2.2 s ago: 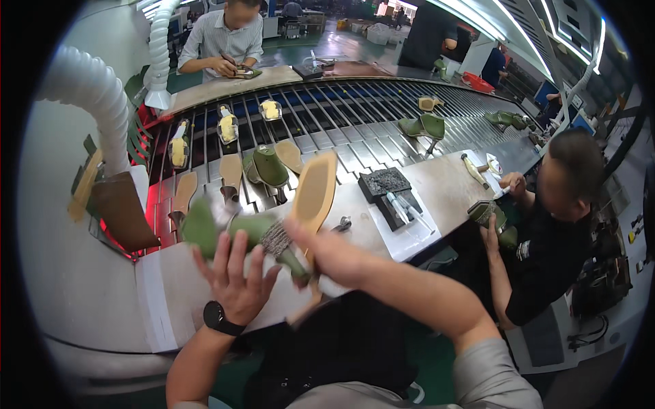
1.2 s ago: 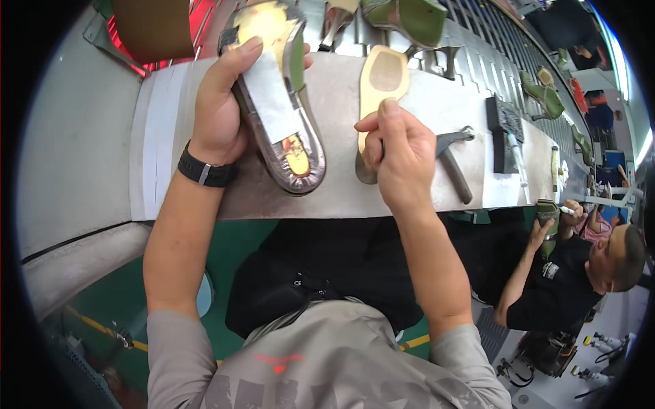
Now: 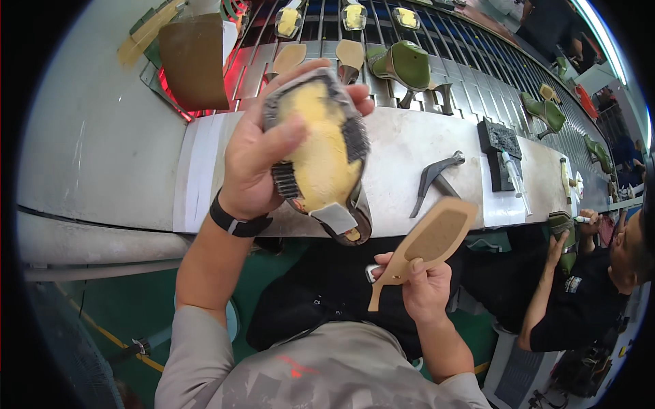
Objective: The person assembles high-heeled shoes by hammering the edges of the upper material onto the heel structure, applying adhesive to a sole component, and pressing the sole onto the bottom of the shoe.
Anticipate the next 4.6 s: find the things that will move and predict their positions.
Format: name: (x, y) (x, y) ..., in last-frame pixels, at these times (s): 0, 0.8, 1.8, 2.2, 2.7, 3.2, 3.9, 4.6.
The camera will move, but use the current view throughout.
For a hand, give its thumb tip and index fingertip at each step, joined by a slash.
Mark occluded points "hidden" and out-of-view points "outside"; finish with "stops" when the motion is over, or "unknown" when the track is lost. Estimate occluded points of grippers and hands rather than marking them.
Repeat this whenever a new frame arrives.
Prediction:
metallic shoe upper on green last: (317, 153) (329, 195) (401, 191) (346, 225) (376, 158) (381, 157) (346, 179) (313, 243)
tan sole with metallic heel: (425, 245) (373, 235) (397, 250) (382, 289) (416, 170) (419, 171) (304, 220) (288, 298)
left hand: (285, 125)/(332, 69) (388, 269)/(392, 146) (378, 205)/(422, 168) (389, 223)/(380, 207) (394, 192)/(415, 115) (411, 218)/(416, 122) (334, 298)/(356, 174) (324, 326)/(304, 227)
right hand: (409, 259)/(392, 253) (363, 277)/(343, 262) (389, 274)/(363, 266) (347, 298)/(352, 312) (404, 209)/(378, 207) (417, 202)/(388, 198) (353, 255)/(372, 245) (336, 287)/(350, 289)

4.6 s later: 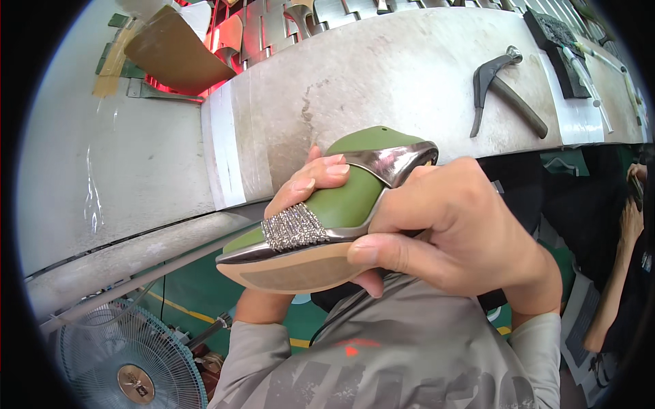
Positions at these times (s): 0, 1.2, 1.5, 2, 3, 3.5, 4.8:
metallic shoe upper on green last: (333, 194) (356, 124) (364, 136) (356, 166) (391, 132) (394, 137) (397, 139)
tan sole with metallic heel: (307, 271) (397, 170) (412, 193) (379, 133) (421, 109) (429, 111) (428, 101)
left hand: (370, 292)/(314, 178) (363, 75)/(361, 63) (329, 53)/(389, 78) (287, 59)/(401, 82) (402, 15)/(409, 30) stops
right hand: (362, 253)/(385, 253) (470, 208)/(404, 221) (417, 251)/(394, 231) (400, 142)/(360, 152) (401, 37)/(420, 74) (394, 80)/(409, 76) (415, 123)/(417, 96)

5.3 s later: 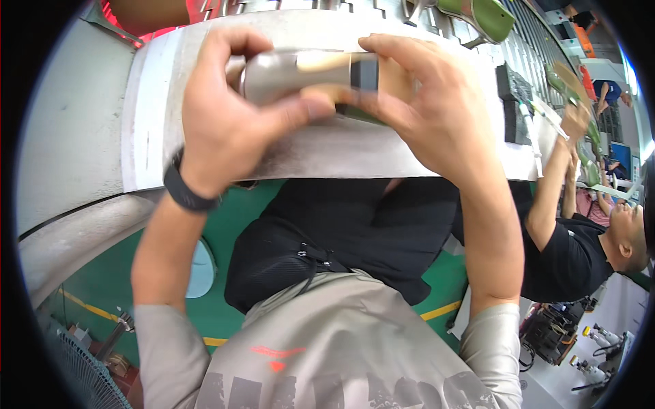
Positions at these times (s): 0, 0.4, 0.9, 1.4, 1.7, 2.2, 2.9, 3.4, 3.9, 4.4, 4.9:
metallic shoe upper on green last: (353, 110) (331, 99) (305, 103) (345, 90) (350, 93) (310, 94) (359, 101) (373, 77) (378, 72) (389, 63) (380, 74)
tan sole with metallic heel: (322, 74) (314, 140) (308, 170) (329, 142) (329, 146) (342, 174) (346, 177) (377, 127) (373, 151) (384, 127) (384, 101)
cobbler's hammer: (475, 96) (475, 96) (475, 96) (475, 96) (475, 96) (475, 96) (475, 96) (452, 114) (501, 107) (433, 145) (417, 162)
left hand: (318, 98)/(279, 34) (324, 157)/(313, 85) (324, 160)/(316, 107) (317, 152)/(350, 75) (319, 148)/(355, 78) (320, 148)/(347, 88) (352, 125)/(366, 63) (362, 102)/(362, 42) (376, 108)/(377, 41) (364, 84)/(376, 41) (363, 57)/(367, 49)
right hand: (355, 91)/(376, 51) (333, 139)/(336, 74) (345, 143)/(345, 101) (353, 116)/(362, 61) (351, 117)/(364, 66) (371, 128)/(374, 89) (385, 121)/(379, 63) (457, 120)/(466, 88) (486, 113)/(478, 80) (398, 142)/(413, 104) (369, 165)/(376, 124)

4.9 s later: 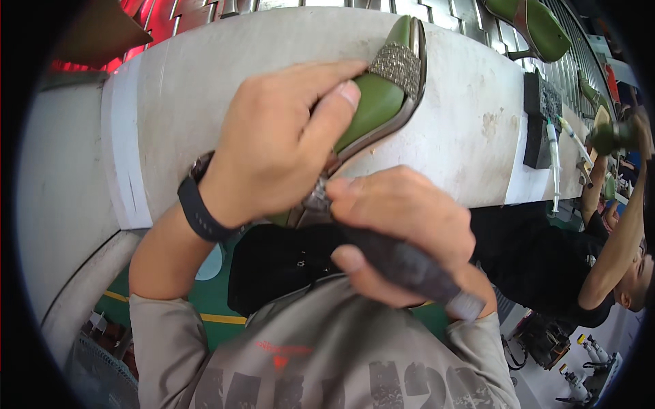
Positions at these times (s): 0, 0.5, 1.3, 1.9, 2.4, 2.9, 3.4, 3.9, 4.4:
metallic shoe upper on green last: (370, 107) (377, 117) (405, 100) (401, 104) (403, 108) (452, 68) (374, 190) (303, 218) (287, 161)
tan sole with metallic heel: (374, 146) (369, 162) (424, 93) (423, 81) (417, 103) (506, 65) (532, 214) (392, 236) (346, 172)
cobbler's hammer: (394, 256) (376, 273) (483, 177) (506, 144) (519, 65) (589, 165) (543, 388) (462, 368) (444, 254)
left hand: (344, 89)/(356, 66) (354, 94)/(360, 74) (377, 137)/(428, 36) (387, 138)/(422, 32) (380, 145)/(420, 30) (455, 136)/outside (507, 223)/(595, 160) (385, 284)/(385, 313) (359, 231)/(337, 220)
right hand: (344, 241)/(350, 205) (350, 236)/(357, 204) (454, 181)/(460, 141) (468, 150)/(466, 108) (482, 66)/(460, 47) (569, 170)/(553, 100) (494, 404)/(560, 356) (423, 366)/(437, 336) (431, 260)/(424, 226)

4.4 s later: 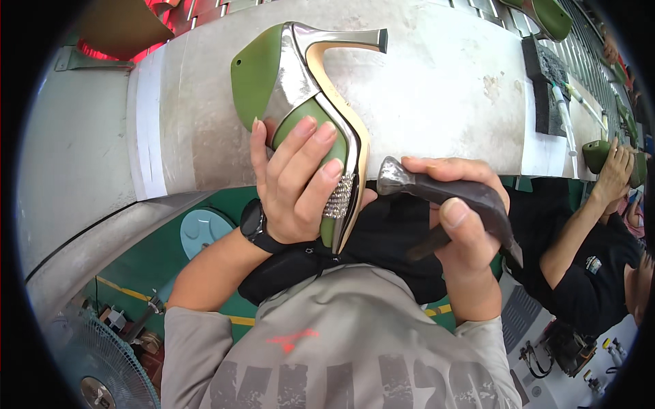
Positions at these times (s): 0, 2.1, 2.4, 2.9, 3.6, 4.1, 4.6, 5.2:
metallic shoe upper on green last: (292, 107) (301, 110) (303, 111) (298, 108) (300, 105) (286, 101) (265, 68) outside
tan sole with metallic heel: (348, 118) (351, 101) (349, 95) (348, 86) (343, 77) (328, 76) (269, 121) (497, 10)
cobbler's hammer: (455, 194) (468, 111) (447, 81) (429, 75) (411, 55) (451, 173) (480, 82) (480, 82)
left hand: (367, 186)/(338, 157) (355, 184)/(351, 180) (369, 191)/(355, 184) (356, 191)/(354, 182) (354, 178)/(353, 172) (362, 180)/(337, 155) (88, 154)/(172, 46) outside
right hand: (442, 204)/(430, 166) (416, 107)/(407, 106) (372, 84)/(374, 83) (427, 5)/(397, 28) outside/(355, 20) (505, 141)/(447, 135) (479, 96)/(415, 80) outside

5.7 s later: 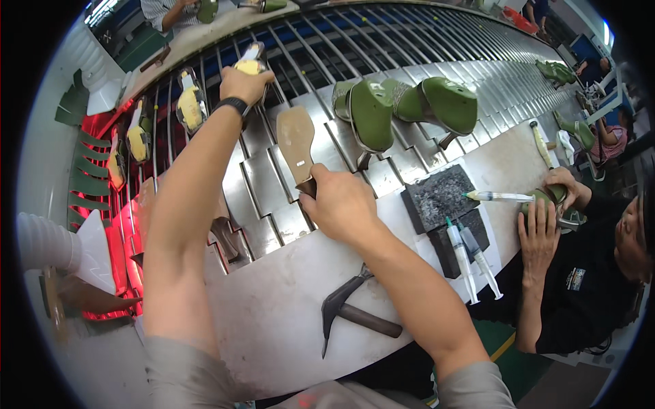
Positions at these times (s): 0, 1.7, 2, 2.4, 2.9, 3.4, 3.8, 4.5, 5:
metallic shoe upper on green last: (249, 63) (217, 368) (222, 369) (215, 380) (209, 378) (212, 390) (218, 382) outside outside
tan sole with metallic heel: (297, 145) (263, 327) (278, 317) (302, 357) (263, 385) (263, 385) (297, 330) (367, 384) outside
left hand: (268, 73)/(233, 70) (287, 402)/(289, 401) (288, 397)/(291, 397) (288, 396)/(290, 396) (294, 406)/(291, 386) (286, 400)/(287, 394) (293, 392)/(291, 390) outside outside
right hand: (311, 195)/(322, 180) (280, 342)/(308, 362) (305, 346)/(310, 340) (353, 384)/(341, 369) outside outside (336, 356)/(330, 350) (357, 392)/(348, 383) outside

